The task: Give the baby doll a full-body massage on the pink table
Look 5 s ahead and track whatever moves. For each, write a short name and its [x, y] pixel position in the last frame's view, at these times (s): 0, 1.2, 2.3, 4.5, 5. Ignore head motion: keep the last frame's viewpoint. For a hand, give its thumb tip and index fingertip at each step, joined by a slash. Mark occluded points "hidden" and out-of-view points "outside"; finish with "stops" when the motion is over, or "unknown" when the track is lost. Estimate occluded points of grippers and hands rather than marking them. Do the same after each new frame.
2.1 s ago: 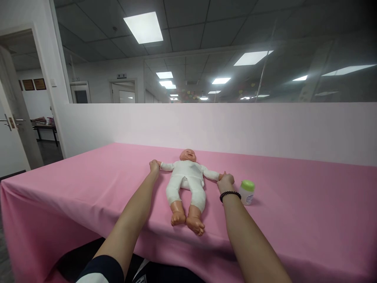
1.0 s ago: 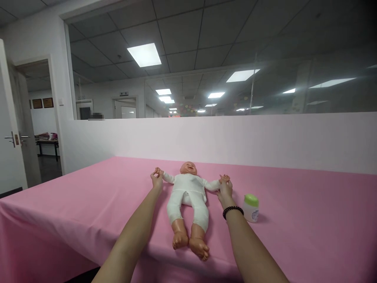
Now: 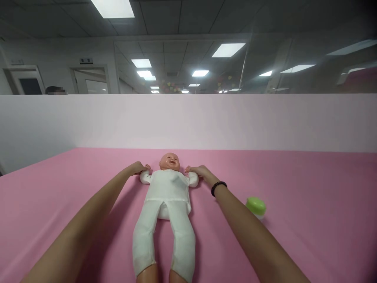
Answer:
baby doll in white outfit: [167, 193] [168, 194] [168, 194] [167, 190] [168, 213]
left hand: [150, 169]/[144, 168] [152, 166]/[149, 168] [149, 164]/[146, 166] [128, 181]/[119, 178] outside

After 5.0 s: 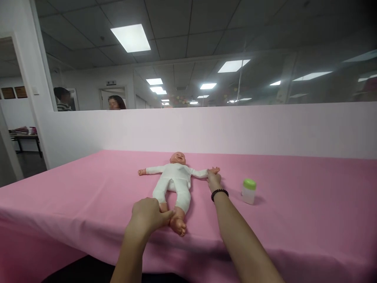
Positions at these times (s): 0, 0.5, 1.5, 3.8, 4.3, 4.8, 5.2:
left hand: [175, 209]/[159, 220] [154, 203]/[149, 208] [151, 192]/[149, 192] [149, 200]/[142, 205] [161, 183]/[157, 187] [159, 181]/[155, 184] [157, 191]/[148, 195]

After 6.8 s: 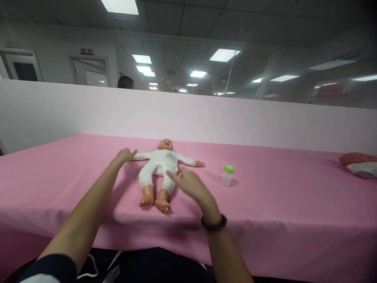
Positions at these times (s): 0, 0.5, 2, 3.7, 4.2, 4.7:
left hand: [137, 152]/[132, 158] [140, 149]/[134, 145] unknown
right hand: [169, 170]/[174, 175] [172, 189]/[177, 183] [184, 199]/[179, 190] [183, 192]/[178, 182] [177, 189]/[174, 181] [170, 176]/[168, 169]

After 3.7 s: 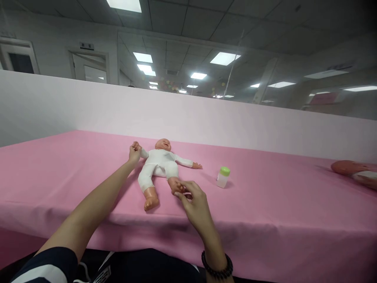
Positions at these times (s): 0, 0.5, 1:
right hand: [177, 191]/[173, 181] [172, 189]/[169, 180] [166, 175]/[163, 168]

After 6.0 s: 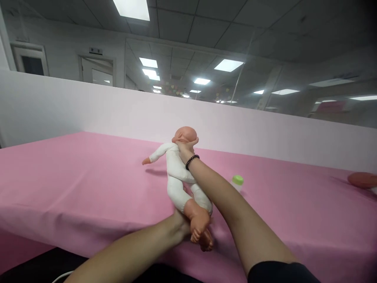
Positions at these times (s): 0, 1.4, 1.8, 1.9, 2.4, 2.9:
baby doll in white outfit: [183, 171] hidden hidden hidden [168, 168] [167, 167]

